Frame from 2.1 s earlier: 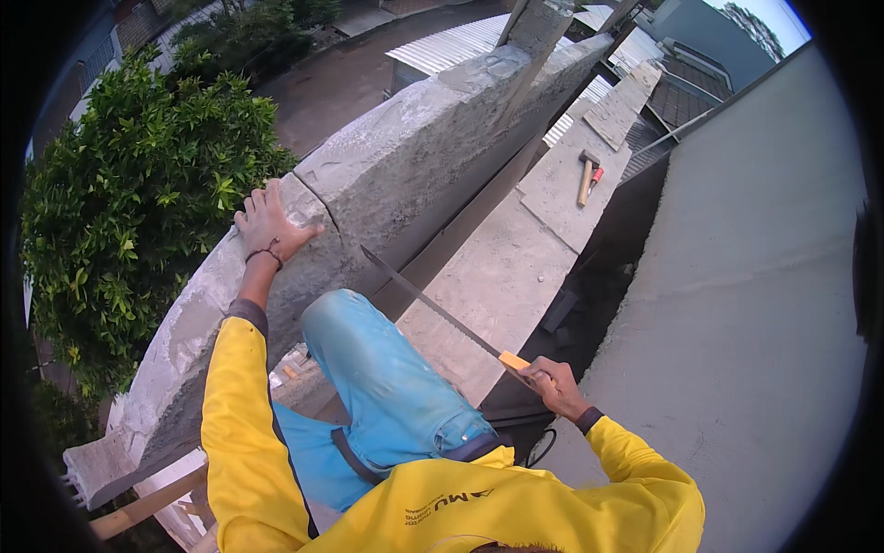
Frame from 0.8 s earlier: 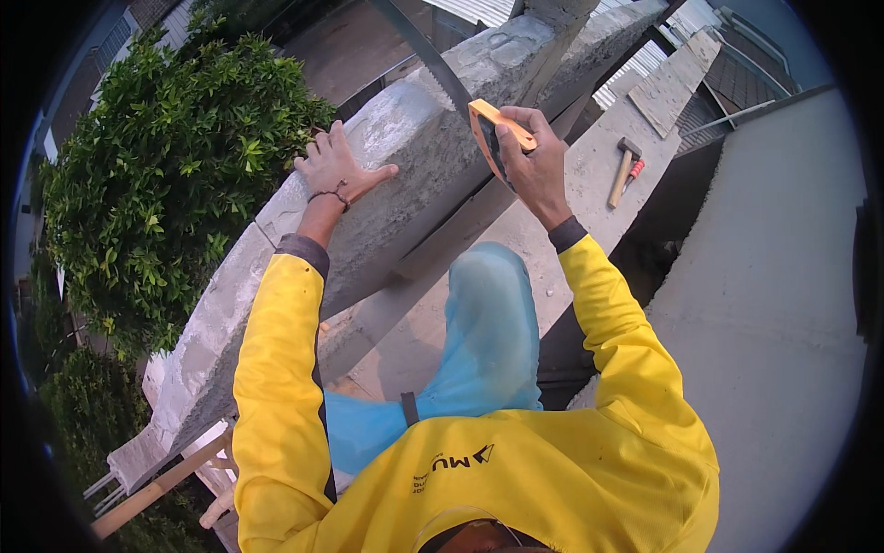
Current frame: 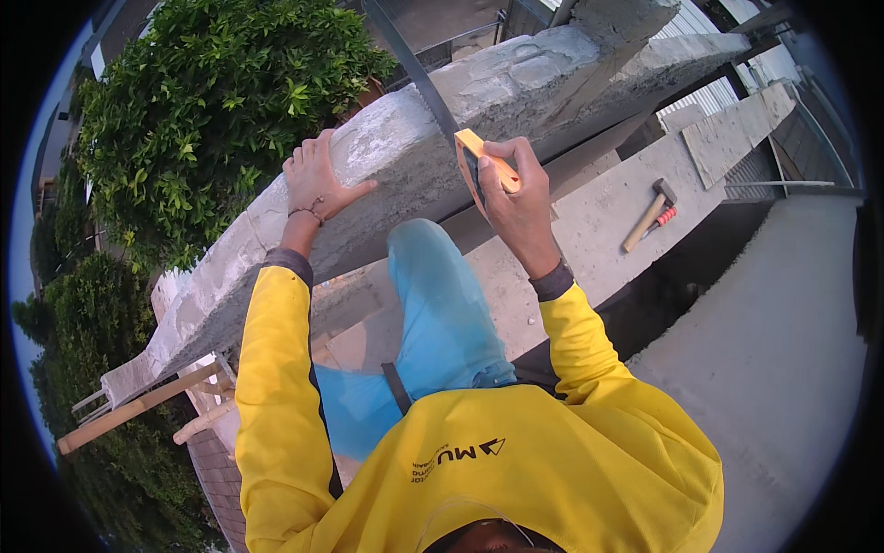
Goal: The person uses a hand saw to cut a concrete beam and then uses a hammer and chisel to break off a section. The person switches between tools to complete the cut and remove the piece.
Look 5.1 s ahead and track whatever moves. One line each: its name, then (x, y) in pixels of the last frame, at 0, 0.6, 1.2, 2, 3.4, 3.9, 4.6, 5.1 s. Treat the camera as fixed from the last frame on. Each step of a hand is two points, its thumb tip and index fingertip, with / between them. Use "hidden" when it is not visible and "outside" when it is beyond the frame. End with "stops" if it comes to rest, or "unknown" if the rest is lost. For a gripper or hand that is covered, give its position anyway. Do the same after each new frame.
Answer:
hand saw with orange handle: (445, 118) (545, 137) (536, 158) (607, 230) (484, 190) (531, 184) (555, 176) (529, 117)
left hand: (370, 186)/(331, 132) (363, 184)/(326, 130) (428, 131)/(397, 77) (383, 86)/(385, 78) (392, 97)/(387, 91) (400, 91)/(392, 87) (400, 88)/(384, 93) (390, 90)/(376, 95)
right hand: (484, 172)/(491, 161) (559, 210)/(575, 197) (553, 198)/(560, 192) (552, 287)/(555, 283) (514, 292)/(518, 255) (549, 286)/(565, 261) (580, 277)/(589, 258) (567, 189)/(577, 171)

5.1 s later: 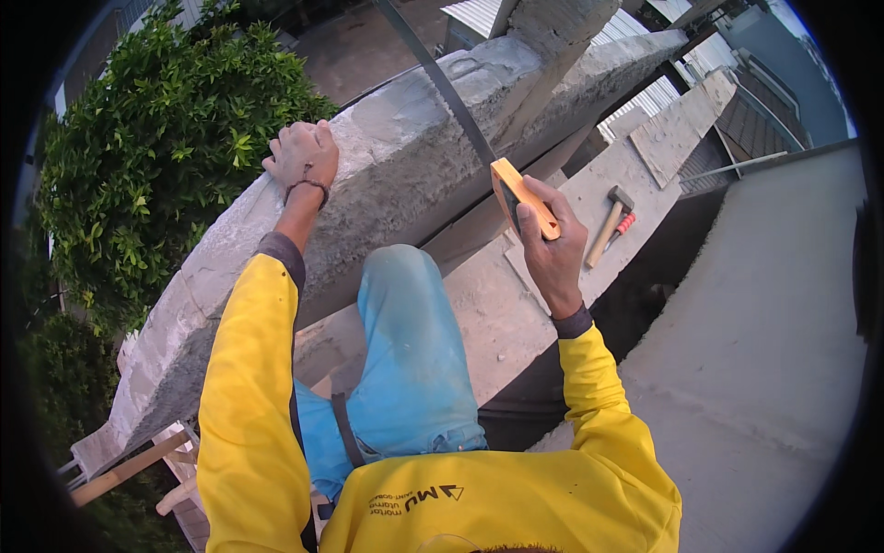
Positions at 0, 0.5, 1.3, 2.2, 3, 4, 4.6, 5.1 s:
hand saw with orange handle: (472, 134) (472, 140) (480, 151) (474, 64) (491, 49) (497, 55) (511, 59) (530, 88)
left hand: (323, 125)/(310, 132) (315, 124)/(300, 130) (325, 124)/(311, 132) (352, 135)/(331, 134) (340, 156)/(324, 152) (342, 160)/(317, 160) (338, 164)/(314, 160) (329, 166)/(309, 162)
right hand: (523, 209)/(531, 187) (523, 202)/(524, 189) (521, 226)/(526, 218) (510, 70)/(516, 66) (507, 122)/(505, 103) (506, 132)/(504, 109) (533, 106)/(541, 98) (571, 134)/(573, 129)

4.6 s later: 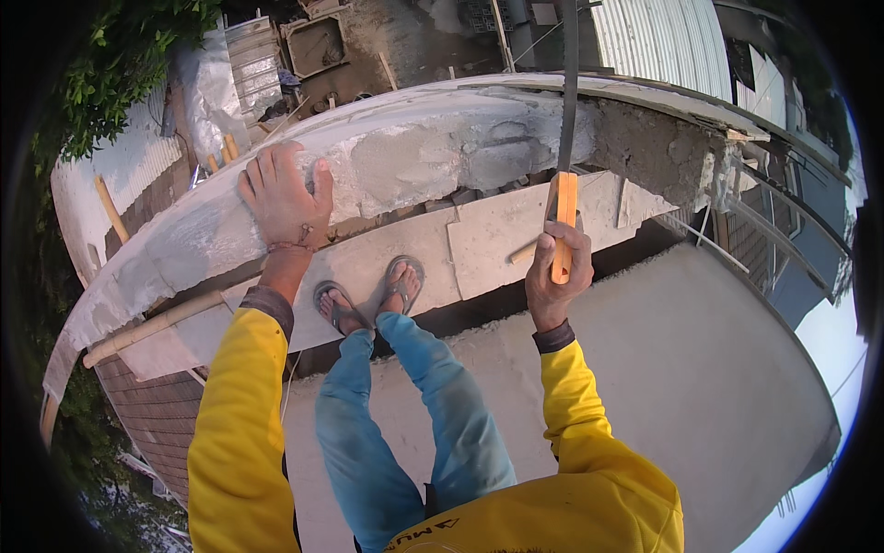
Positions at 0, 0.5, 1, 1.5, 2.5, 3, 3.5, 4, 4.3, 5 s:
hand saw with orange handle: (566, 138) (581, 207) (576, 314) (586, 337) (595, 228) stops
wooden-handled club hammer: (524, 252) (524, 252) (524, 252) (524, 252) (524, 252) (571, 248) (567, 254) (524, 279) (521, 283) (538, 385)
chisel with red grip: (563, 243) (563, 243) (563, 243) (563, 243) (563, 243) (559, 239) (568, 247) (506, 252) (505, 250) (562, 305)
left hand: (321, 162)/(296, 145) (311, 155)/(289, 138) (310, 148)/(288, 133) (287, 142)/(271, 128) (257, 113)/(242, 106) (340, 151)/(330, 128) (488, 253)/(493, 247) (515, 250)/(499, 242) (509, 249)/(493, 236) (569, 256)/(586, 269)
right hand: (538, 230)/(551, 226) (544, 280)/(555, 256) (504, 394)/(524, 379) (535, 368)/(536, 365) (561, 235)/(571, 240) (548, 223)/(558, 225) (548, 232)/(556, 231) (499, 254)/(502, 247) (496, 267)/(500, 261) (533, 293)/(537, 289)

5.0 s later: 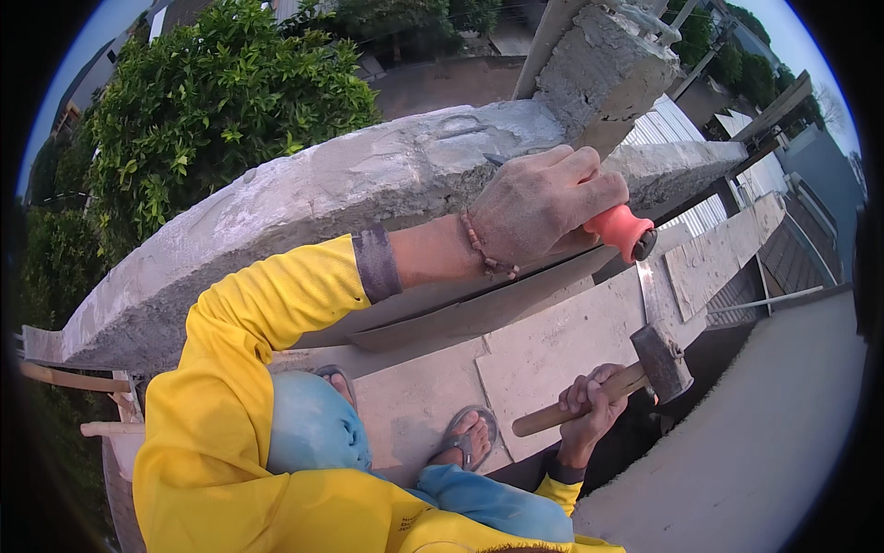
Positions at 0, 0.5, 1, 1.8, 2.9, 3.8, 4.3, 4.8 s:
wooden-handled club hammer: (628, 380) (703, 310) (671, 228) (553, 218) (535, 297) (537, 281) (523, 318) (600, 312)
chisel with red grip: (587, 210) (506, 128) (493, 121) (488, 133) (478, 188) (485, 202) (480, 208) (516, 171)
left hand: (594, 226)/(614, 203) (558, 141)/(552, 116) (546, 134)/(538, 108) (546, 140)/(538, 119) (543, 201)/(518, 196) (536, 217)/(512, 211) (505, 225)/(500, 224) (561, 179)/(536, 178)
right hand: (595, 381)/(600, 376) (758, 332)/(732, 275) (749, 220)/(694, 189) (632, 228)/(615, 243) (557, 330)/(563, 326) (559, 319)/(582, 290) (513, 349)/(528, 327) (607, 359)/(597, 345)

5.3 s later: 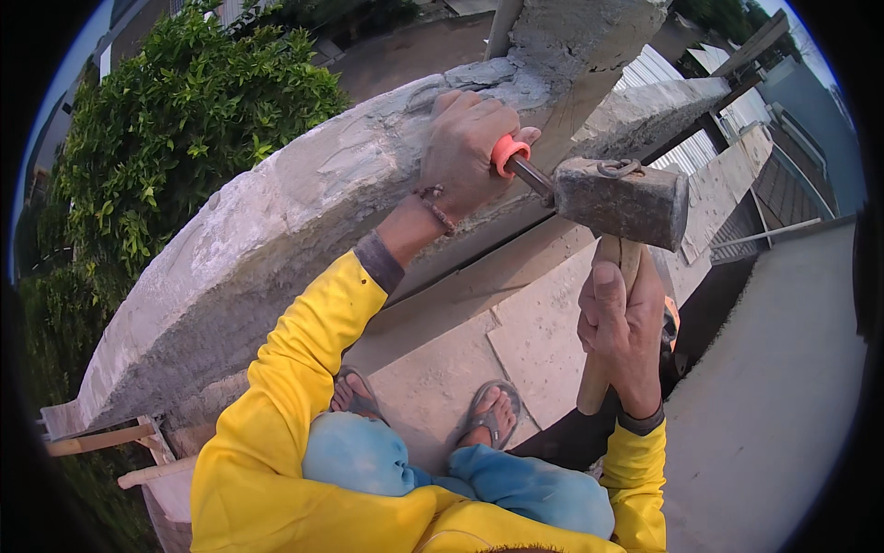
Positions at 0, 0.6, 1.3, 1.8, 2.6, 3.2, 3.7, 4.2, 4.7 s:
wooden-handled club hammer: (617, 252) (657, 306) (608, 295) (641, 295) (542, 325) (566, 366) (559, 373) (550, 371) (551, 372)
chisel with red grip: (500, 149) (491, 156) (485, 164) (478, 168) (475, 160) (593, 217) (578, 32) (480, 6) (490, 11)
left hand: (537, 139)/(510, 142) (539, 167)/(513, 165) (537, 187)/(517, 182) (527, 200)/(508, 195) (520, 196)/(504, 191) (624, 260)/(607, 247) (632, 45)/(601, 55) outside outside
right hand: (607, 265)/(599, 262) (642, 325)/(618, 290) (583, 302)/(587, 289) (622, 307)/(615, 290) (526, 323)/(536, 298) (556, 364)/(554, 368) (551, 370)/(548, 373) (541, 368)/(541, 371) (544, 370)/(540, 372)

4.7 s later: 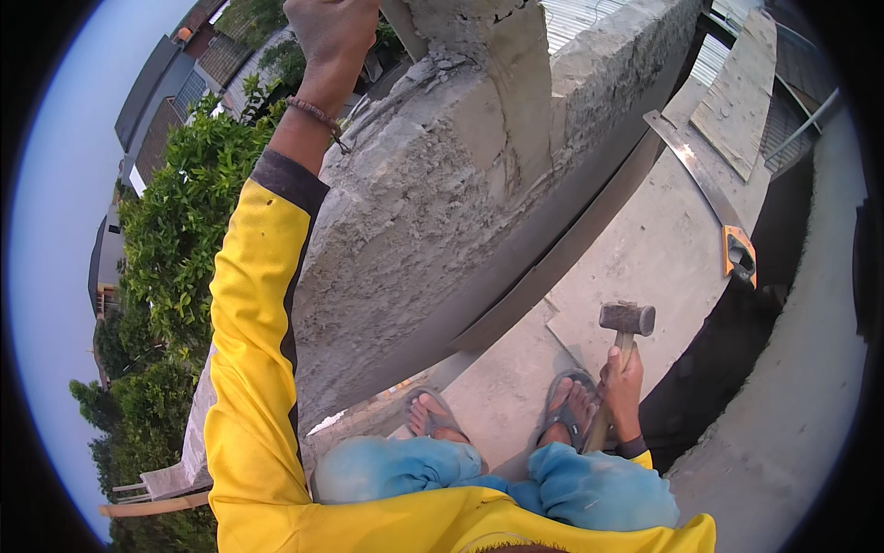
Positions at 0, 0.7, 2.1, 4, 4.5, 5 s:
wooden-handled club hammer: (622, 348) (619, 347) (518, 247) (575, 200) (651, 261) (664, 268)
chisel with red grip: (374, 27) (386, 27) (231, 334) (130, 345) (463, 153) (441, 128)
left hand: outside outside (253, 276)/(240, 289) (142, 283)/(153, 283) (543, 178)/(512, 182) (528, 130)/(501, 144)
right hand: (612, 348)/(611, 351) (610, 347)/(607, 350) (535, 194)/(513, 187) (570, 194)/(565, 233) (653, 258)/(622, 271) (671, 269)/(637, 283)

